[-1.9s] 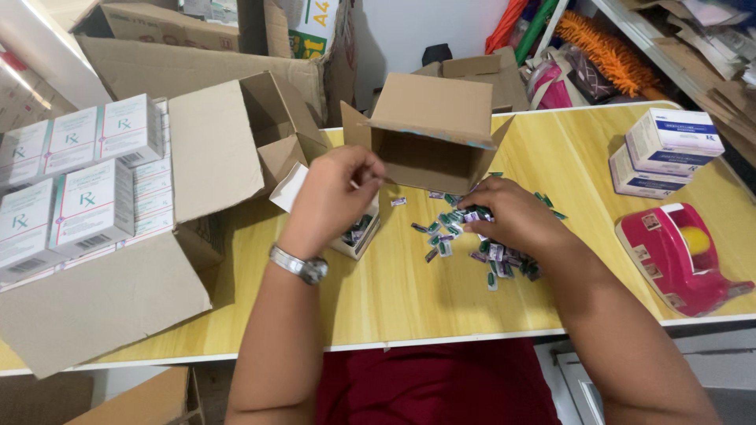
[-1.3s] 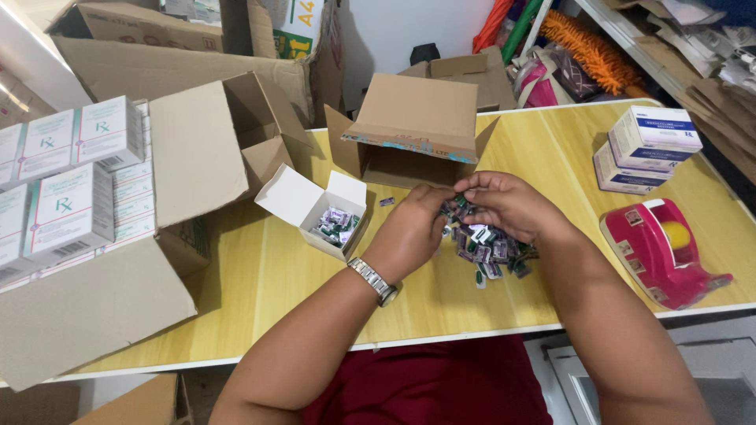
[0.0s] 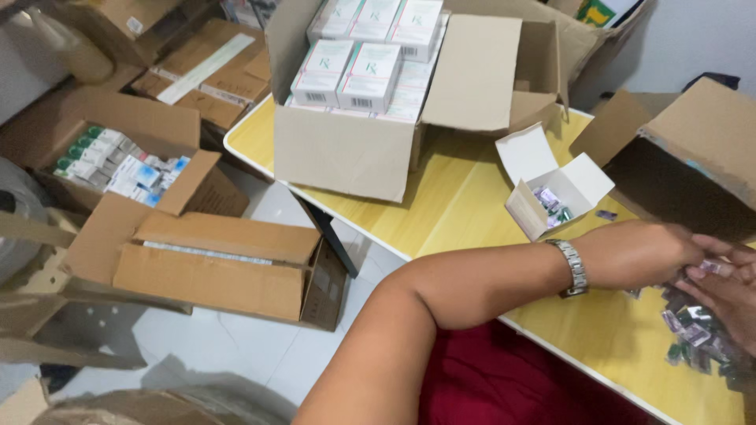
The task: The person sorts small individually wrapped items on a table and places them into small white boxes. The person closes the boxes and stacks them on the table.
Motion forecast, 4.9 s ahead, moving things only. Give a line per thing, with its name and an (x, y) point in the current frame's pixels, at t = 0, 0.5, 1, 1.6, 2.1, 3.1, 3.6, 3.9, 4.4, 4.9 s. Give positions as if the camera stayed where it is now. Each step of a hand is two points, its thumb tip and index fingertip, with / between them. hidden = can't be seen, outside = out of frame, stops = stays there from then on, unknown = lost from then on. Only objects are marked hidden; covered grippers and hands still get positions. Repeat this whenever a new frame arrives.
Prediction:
handful of wrapped green capsules: (706, 269) (715, 254) (711, 255) (720, 251) (716, 259) (690, 259) (627, 210) (565, 217) hidden hidden
left hand: (676, 277)/(691, 270) (688, 255)/(700, 246) (690, 244)/(692, 235) (697, 243)/(703, 235) (704, 253)/(713, 241) (662, 234)/(668, 223) (579, 180)/(596, 163) (574, 169)/(578, 161) (624, 168)/(629, 158) (655, 182)/(661, 176)
right hand: (693, 268)/(684, 245) (716, 256)/(706, 235) (728, 264)/(710, 237) (737, 262)/(721, 232) (740, 255)/(712, 237) (731, 246)/(681, 232) (646, 207)/(629, 191) (574, 187)/(564, 163) (616, 222)/(616, 194) (580, 316)/(579, 280)

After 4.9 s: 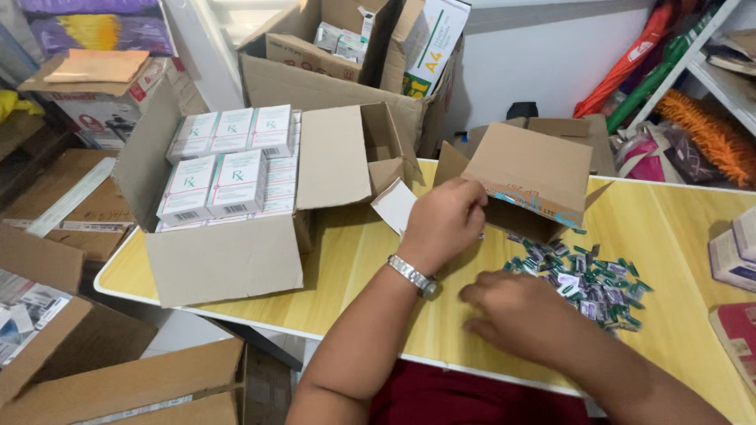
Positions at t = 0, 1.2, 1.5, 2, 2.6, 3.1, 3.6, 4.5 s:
pile of wrapped green capsules: (587, 283) (578, 296) stops
left hand: (478, 208)/(480, 202) (552, 291)/(532, 247) (552, 293)/(537, 239) (552, 291)/(537, 243) (538, 275)/(516, 238) (540, 271)/(510, 233) (552, 283)/(531, 240) (552, 282)/(529, 240)
right hand: (470, 330)/(462, 299) (578, 246)/(593, 232) (559, 251)/(566, 239) (553, 254)/(574, 241) (551, 257)/(562, 238) (553, 266)/(563, 242) stops

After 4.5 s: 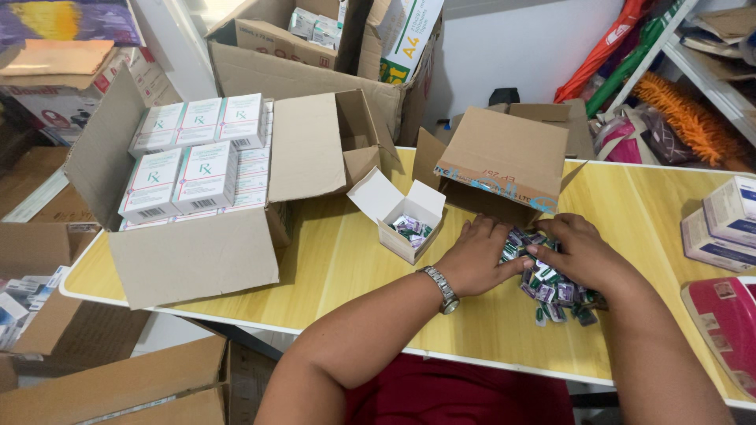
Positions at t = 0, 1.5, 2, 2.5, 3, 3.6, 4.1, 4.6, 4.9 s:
pile of wrapped green capsules: (549, 277) (548, 278) (549, 277) (548, 278) (547, 275) (552, 271) (558, 276) (564, 275) (565, 279)
left hand: (529, 264)/(507, 224) (534, 275)/(516, 225) (531, 270)/(517, 222) (534, 276)/(516, 221) (526, 278)/(511, 227) (512, 254)/(514, 235) (518, 248)/(527, 235) (519, 254)/(533, 225) (536, 269)/(545, 231)
right hand: (531, 251)/(537, 225) (531, 251)/(538, 223) (530, 251)/(538, 223) (531, 252)/(536, 224) (528, 252)/(536, 222) (564, 220)/(564, 213) (559, 217)/(560, 198) (576, 223)/(569, 211) (561, 234)/(555, 227)

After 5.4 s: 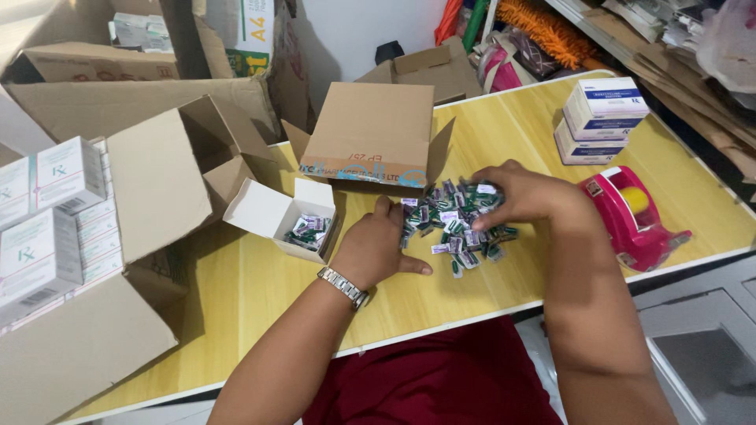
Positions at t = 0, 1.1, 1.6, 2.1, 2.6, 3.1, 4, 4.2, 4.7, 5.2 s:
pile of wrapped green capsules: (458, 221) (456, 220) (483, 219) (487, 220) (511, 223) (533, 222) (531, 216) (538, 206) (535, 184) (541, 198)
left hand: (429, 274)/(397, 208) (387, 269)/(392, 228) (425, 240)/(423, 206) (431, 215)/(429, 206) (432, 208)/(431, 199) (460, 259)/(453, 208) (492, 206)/(496, 187) (495, 237)/(492, 184) (497, 218)/(495, 200) (481, 182)/(491, 181)
right hand: (480, 230)/(474, 183) (457, 188)/(439, 176) (449, 196)/(445, 171) (443, 206)/(437, 184) (442, 213)/(437, 187) (467, 221)/(458, 187) (489, 214)/(495, 168) (493, 270)/(518, 185) (519, 218)/(524, 193) (542, 204)/(542, 191)

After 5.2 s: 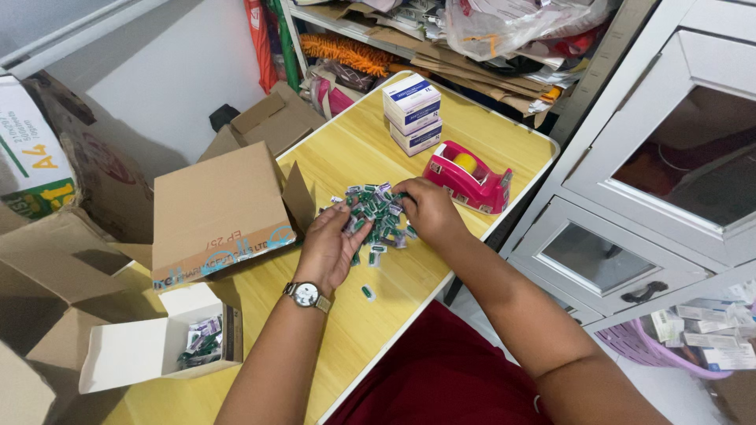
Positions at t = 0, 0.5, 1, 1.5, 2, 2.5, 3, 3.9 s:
handful of wrapped green capsules: hidden (391, 183) (375, 177) (354, 207) (351, 204) (394, 185) stops
right hand: (403, 202)/(398, 191) (393, 165)/(383, 161) (387, 156)/(362, 157) (356, 208)/(351, 196) (357, 207)/(358, 202) (398, 152)/(391, 168) (387, 174)/(375, 170) (397, 159)/(380, 163)

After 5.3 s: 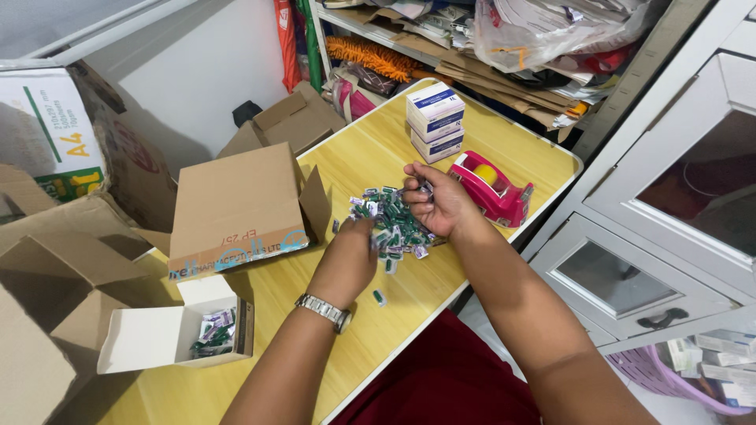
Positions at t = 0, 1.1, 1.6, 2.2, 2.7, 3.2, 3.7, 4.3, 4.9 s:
small open white box: (210, 329) (210, 329) (210, 329) (210, 329) (210, 329) (204, 330) (191, 334) (257, 311) (267, 306)
brown carton with blue printed tape: (239, 211) (239, 211) (239, 211) (239, 211) (239, 205) (241, 203) (217, 212) stops
handful of wrapped green capsules: (425, 189) (384, 224) (371, 238) (353, 281) hidden hidden hidden hidden hidden
left hand: (377, 248)/(372, 221) (355, 206)/(384, 208) (354, 223)/(370, 224) (366, 265)/(365, 279) (254, 288)/(250, 284) (212, 304)/(202, 312) (196, 321)/(208, 319) (258, 326)/(274, 321) (257, 291)/(269, 265)
right hand: (418, 165)/(411, 171) (390, 187)/(385, 171) (397, 180)/(361, 176) (321, 235)/(326, 161) (300, 214)/(288, 165) (291, 221)/(293, 154) (319, 203)/(319, 166) (307, 256)/(303, 249) (295, 264)/(287, 251)

